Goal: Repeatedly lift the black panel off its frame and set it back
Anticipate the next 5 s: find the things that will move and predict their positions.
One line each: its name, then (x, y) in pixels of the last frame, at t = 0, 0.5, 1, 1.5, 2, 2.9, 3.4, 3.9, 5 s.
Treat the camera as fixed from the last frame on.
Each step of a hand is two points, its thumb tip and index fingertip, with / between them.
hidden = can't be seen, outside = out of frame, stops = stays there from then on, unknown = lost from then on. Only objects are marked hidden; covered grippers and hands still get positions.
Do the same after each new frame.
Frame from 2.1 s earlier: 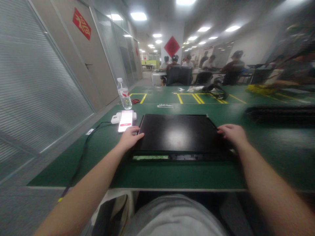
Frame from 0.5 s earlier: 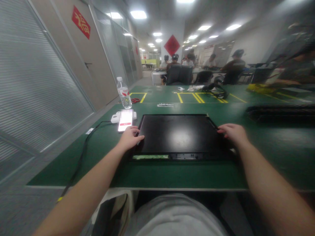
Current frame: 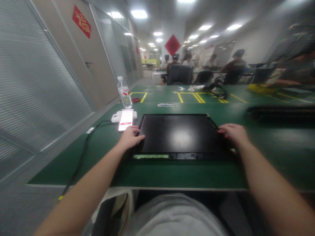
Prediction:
left hand: (145, 136)/(141, 134) (145, 136)/(142, 134) (145, 136)/(144, 130) (147, 138)/(145, 130) (146, 135)/(145, 128) (148, 138)/(146, 128) (148, 138)/(147, 128) (148, 138)/(147, 128) (141, 127)/(138, 120)

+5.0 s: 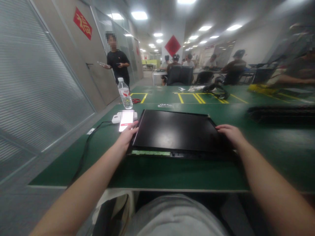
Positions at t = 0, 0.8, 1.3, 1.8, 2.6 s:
left hand: (141, 127)/(138, 121) (143, 132)/(142, 123) (143, 130)/(144, 125) (143, 128)/(143, 126) (145, 127)/(145, 120)

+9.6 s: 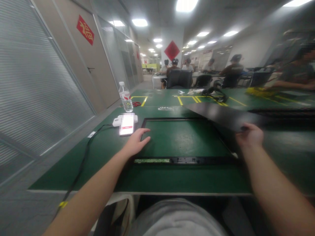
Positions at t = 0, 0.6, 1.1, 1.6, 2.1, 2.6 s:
black flat panel: (217, 123) (194, 124) (177, 125) (172, 125) (172, 128) (173, 129)
left hand: (151, 137)/(151, 132) (142, 127)/(145, 125) (134, 126)/(136, 121) (131, 126)/(135, 119) (134, 129)/(136, 122) (135, 131)/(136, 124)

